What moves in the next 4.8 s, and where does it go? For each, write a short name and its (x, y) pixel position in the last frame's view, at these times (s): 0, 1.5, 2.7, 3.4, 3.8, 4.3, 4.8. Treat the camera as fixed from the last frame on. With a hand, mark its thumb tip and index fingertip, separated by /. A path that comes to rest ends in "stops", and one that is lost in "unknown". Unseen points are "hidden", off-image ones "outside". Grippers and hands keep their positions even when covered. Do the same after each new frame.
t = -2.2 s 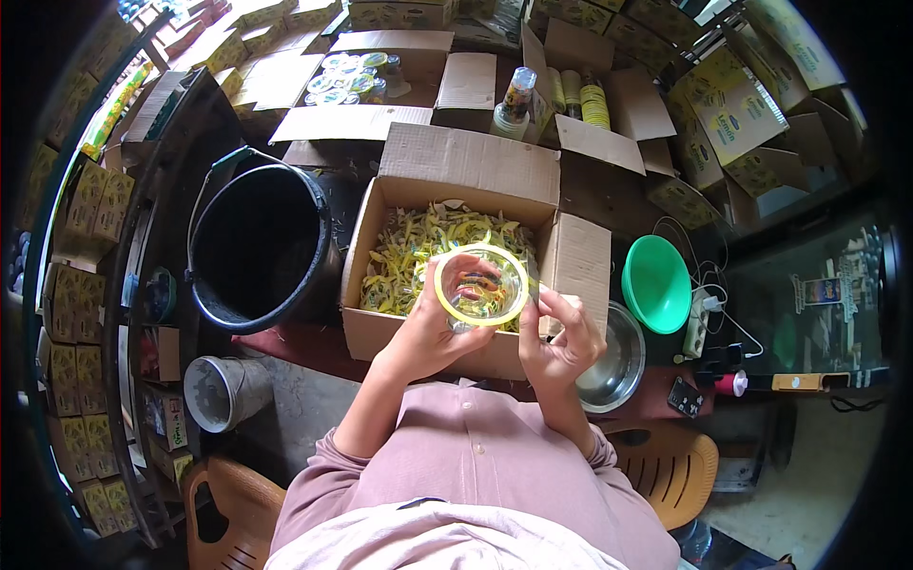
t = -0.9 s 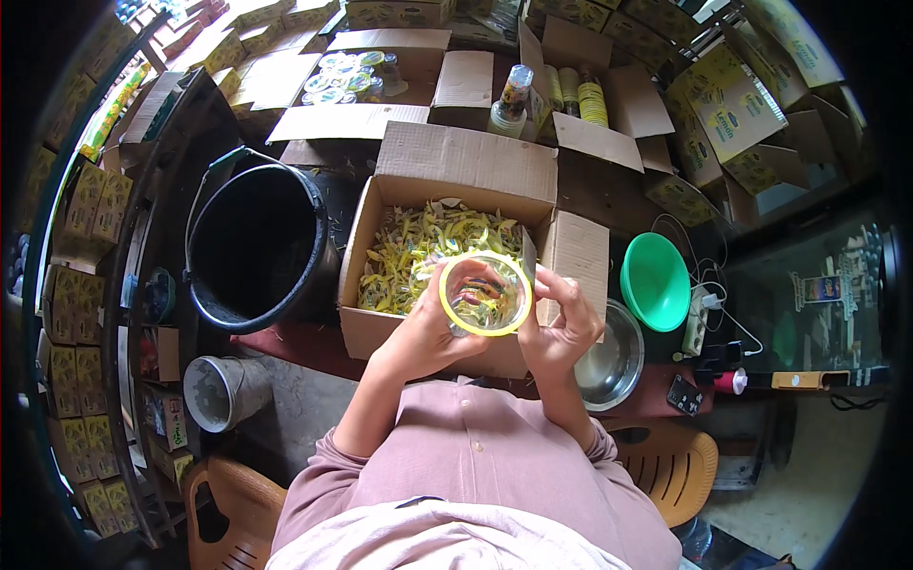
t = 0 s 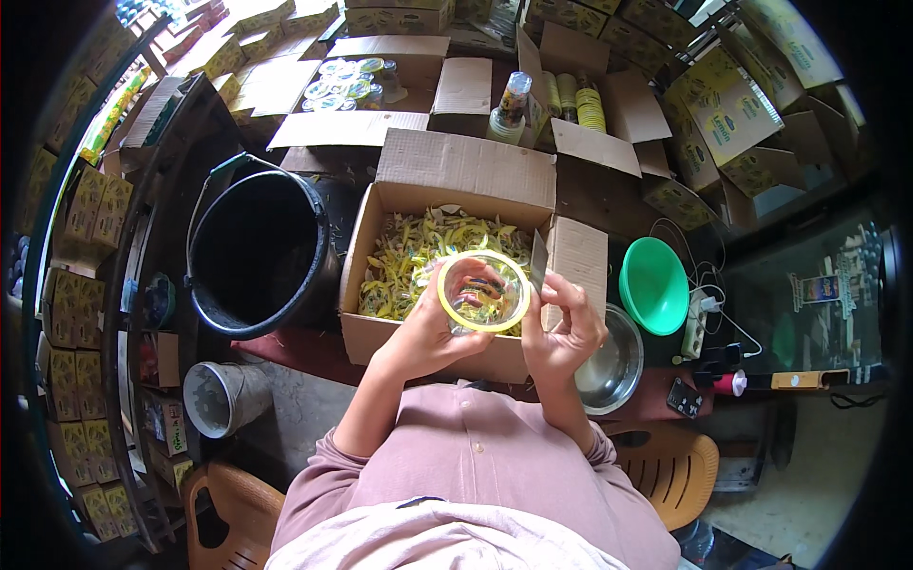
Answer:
clear plastic cup with yellow rim: (482, 292) (484, 304) (481, 309) (477, 310) (479, 310) (485, 318) (477, 314)
small knife: (538, 265) (529, 276) (528, 278) (528, 289) (531, 291) (529, 286) (529, 260)
left hand: (492, 334)/(482, 264) (498, 345)/(489, 276) (498, 343)/(492, 281) (496, 353)/(494, 284) (495, 355)/(484, 273) (494, 363)/(492, 285) (487, 365)/(484, 280)
right hand: (528, 293)/(541, 276) (528, 298)/(539, 279) (522, 301)/(533, 287) (524, 309)/(537, 295) (526, 309)/(539, 296) (526, 308)/(536, 293) (523, 279)/(533, 259)

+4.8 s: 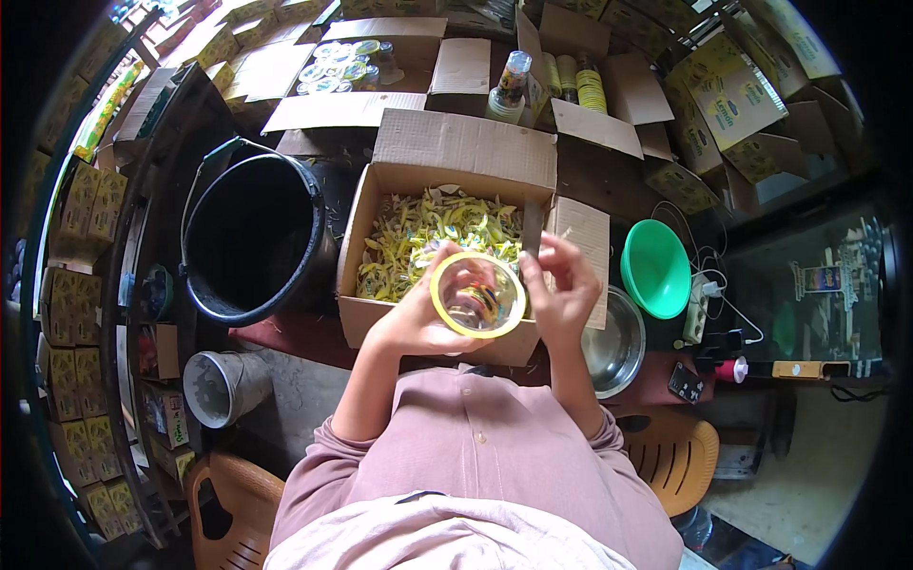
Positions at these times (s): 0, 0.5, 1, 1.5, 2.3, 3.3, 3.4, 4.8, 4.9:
clear plastic cup with yellow rim: (478, 295) (386, 275) (411, 265) (404, 265) (409, 264) (278, 237) (275, 234) (522, 75) (520, 80)
small knife: (532, 239) (539, 261) (590, 329) (598, 342) (558, 338) hidden hidden hidden hidden
left hand: (488, 347)/(485, 259) (416, 301)/(385, 247) (437, 290)/(412, 232) (429, 289)/(406, 237) (435, 289)/(412, 238) (250, 240)/(290, 212) (249, 243)/(295, 214) (187, 280)/(196, 268) (186, 283)/(195, 271)
right hand: (525, 259)/(536, 238) (540, 273)/(551, 245) (589, 327)/(596, 322) (606, 345)/(613, 328) (566, 324)/(576, 313) (285, 257)/(269, 202) (280, 251)/(268, 201) (500, 95)/(526, 74) (497, 105)/(520, 84)

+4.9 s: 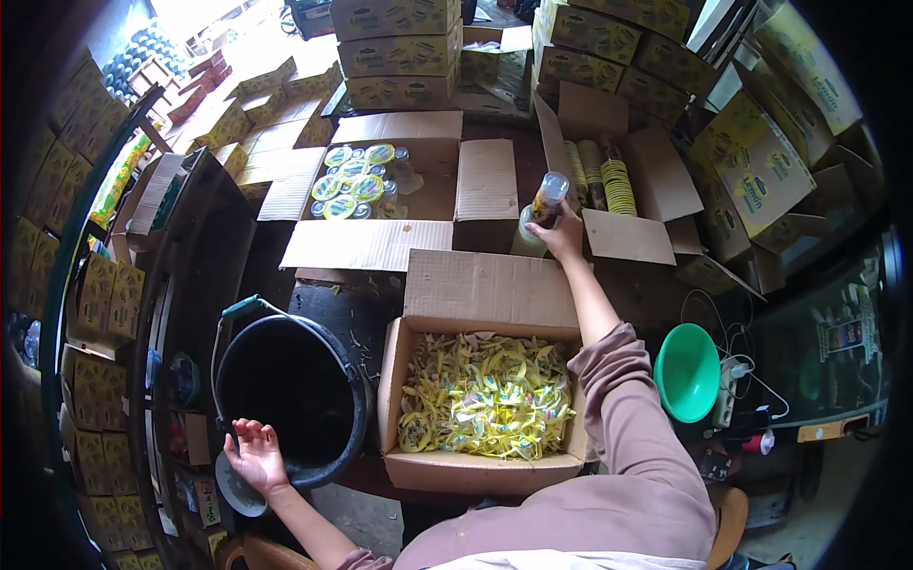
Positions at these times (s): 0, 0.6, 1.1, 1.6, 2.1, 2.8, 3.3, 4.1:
clear plastic cup with yellow rim: (549, 195) (549, 197) (543, 200) (562, 192) (628, 97) (587, 147) hidden hidden
stack of nested yellow-rimmed cups: (532, 234) (532, 234) (536, 231) (544, 216) (628, 162) (595, 184) stops
clear plastic drink cup: (389, 190) (389, 190) (389, 190) (389, 190) (389, 190) (389, 190) (389, 190) (405, 207)
left hand: (227, 434)/(234, 423) (227, 432)/(234, 420) (226, 432)/(234, 420) (222, 438)/(231, 425) (216, 447)/(225, 430) (238, 437)/(244, 419) (303, 427)/(286, 410) (309, 425)/(291, 410)
right hand: (527, 227)/(549, 199) (529, 225)/(553, 201) (528, 241)/(548, 204) (531, 233)/(558, 196) (617, 143)/(634, 147) (598, 157)/(618, 156) (408, 183)/(415, 154) (412, 213)/(422, 201)

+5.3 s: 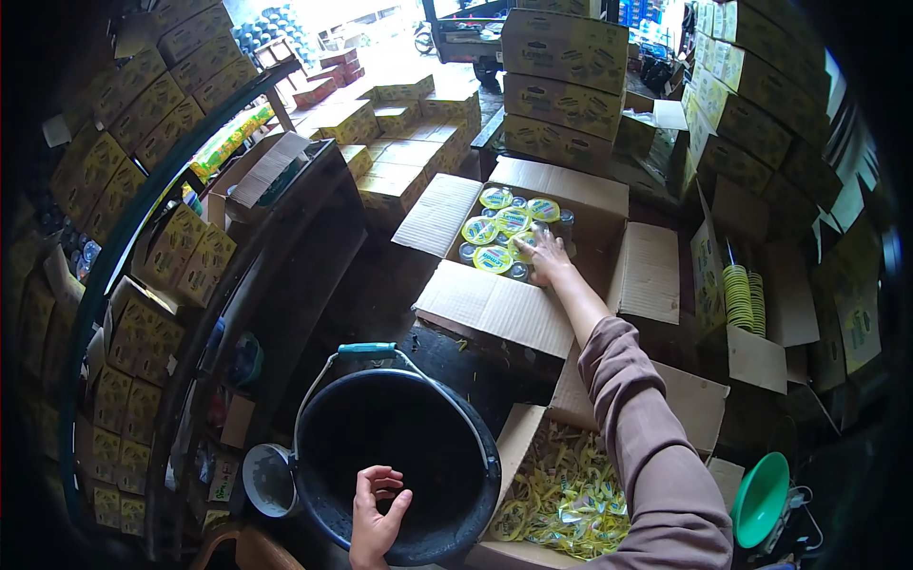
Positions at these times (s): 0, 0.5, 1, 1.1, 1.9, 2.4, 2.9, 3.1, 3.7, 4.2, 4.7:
small knife: hidden hidden hidden hidden (666, 550) (732, 554) (419, 526) (409, 512) (393, 500) (396, 507) (428, 539)
drink cup with yellow lemon lid: (531, 239) (557, 229) (412, 533) (377, 509) (362, 461) (395, 486) (393, 498) (392, 494) (393, 489) stops
left hand: (410, 492)/(390, 471) (409, 491)/(389, 470) (412, 498)/(377, 451) (391, 480)/(376, 450) (381, 456)/(370, 431) (425, 487)/(395, 458) (436, 498)/(403, 464) (434, 494)/(400, 462) (433, 489)/(396, 458) (431, 488)/(395, 456) (430, 491)/(403, 456)
right hand: (537, 276)/(514, 237) (545, 248)/(555, 216) (407, 538)/(411, 501) (402, 561)/(398, 529) (661, 558)/(672, 547) (713, 563)/(728, 556) (447, 541)/(432, 531) (431, 531)/(418, 519) (415, 525)/(403, 509) (419, 533)/(405, 515) (463, 559)/(443, 545)

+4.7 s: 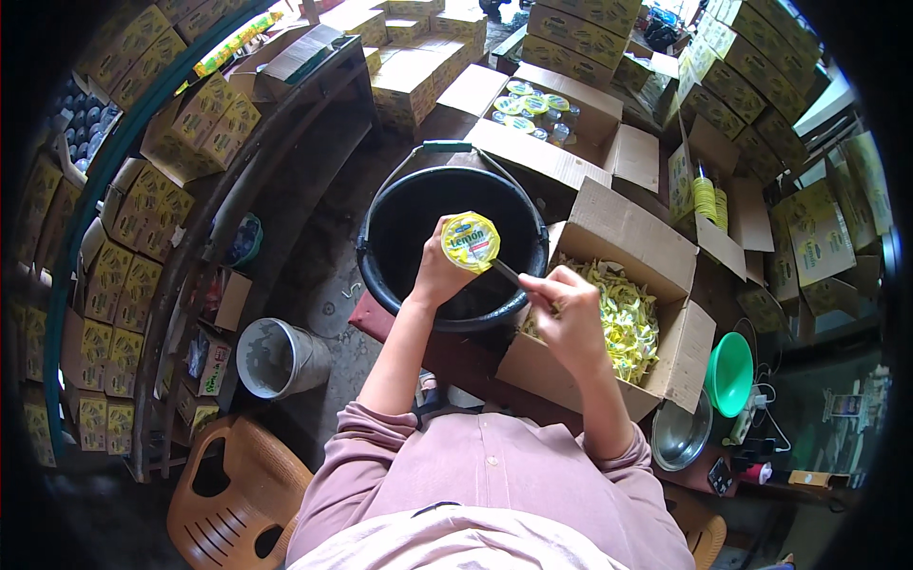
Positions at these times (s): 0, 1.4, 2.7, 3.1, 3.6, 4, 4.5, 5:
small knife: (511, 275) (512, 251) (612, 330) (628, 340) (630, 342) (628, 339) (622, 336) (618, 331)
drink cup with yellow lemon lid: (469, 241) (486, 259) (437, 252) (437, 248) (437, 244) (434, 244) (432, 235) (429, 226)
left hand: (494, 259)/(476, 223) (503, 284)/(501, 249) (454, 275)/(454, 235) (443, 278)/(449, 238) (436, 270)/(443, 244) (433, 274)/(439, 245) (430, 267)/(438, 236) (428, 260)/(438, 226)
right hand: (538, 296)/(526, 275) (528, 257)/(510, 257) (617, 346)/(622, 333) (626, 361)/(634, 348) (627, 362)/(638, 349) (627, 360)/(636, 346) (620, 357)/(630, 342) (618, 352)/(627, 339)

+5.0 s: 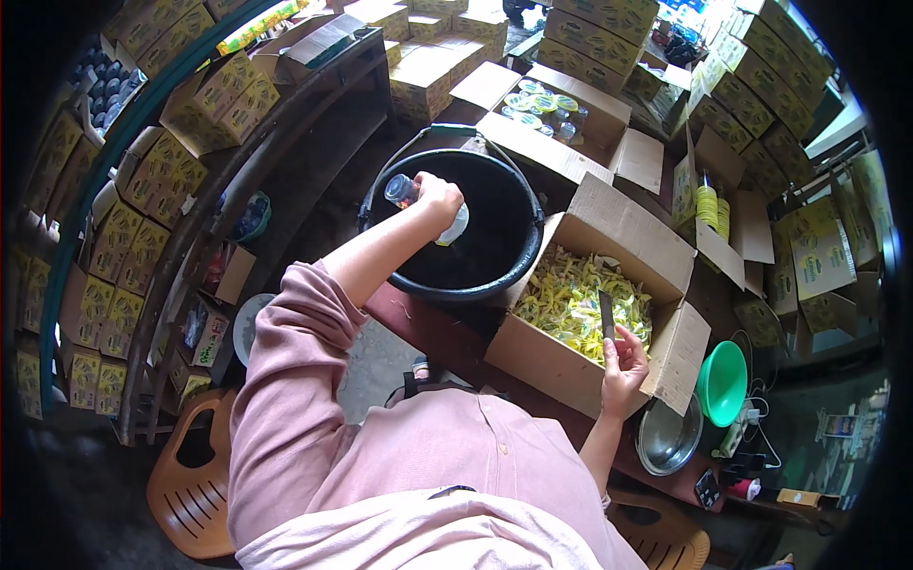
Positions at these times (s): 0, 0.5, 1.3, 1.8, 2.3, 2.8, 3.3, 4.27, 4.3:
small knife: (608, 319) (606, 309) (610, 310) (608, 313) (608, 318) (604, 322) (628, 328) (542, 235) (533, 232)
drink cup with yellow lemon lid: (429, 207) (431, 207) (435, 206) (441, 219) (431, 273) (455, 226) (455, 251) (495, 225) (493, 222)
left hand: (426, 239)/(438, 208) (429, 237)/(439, 206) (435, 234)/(439, 200) (431, 245)/(440, 203) (433, 283)/(446, 244) (446, 251)/(454, 205) (438, 275)/(434, 249) (496, 248)/(487, 201) (495, 248)/(487, 200)
right hand: (607, 341)/(617, 328) (606, 330)/(616, 317) (608, 331)/(618, 318) (607, 335)/(617, 322) (607, 339)/(616, 327) (605, 343)/(615, 330) (623, 347)/(634, 336) (557, 247)/(558, 240) (556, 241)/(556, 233)

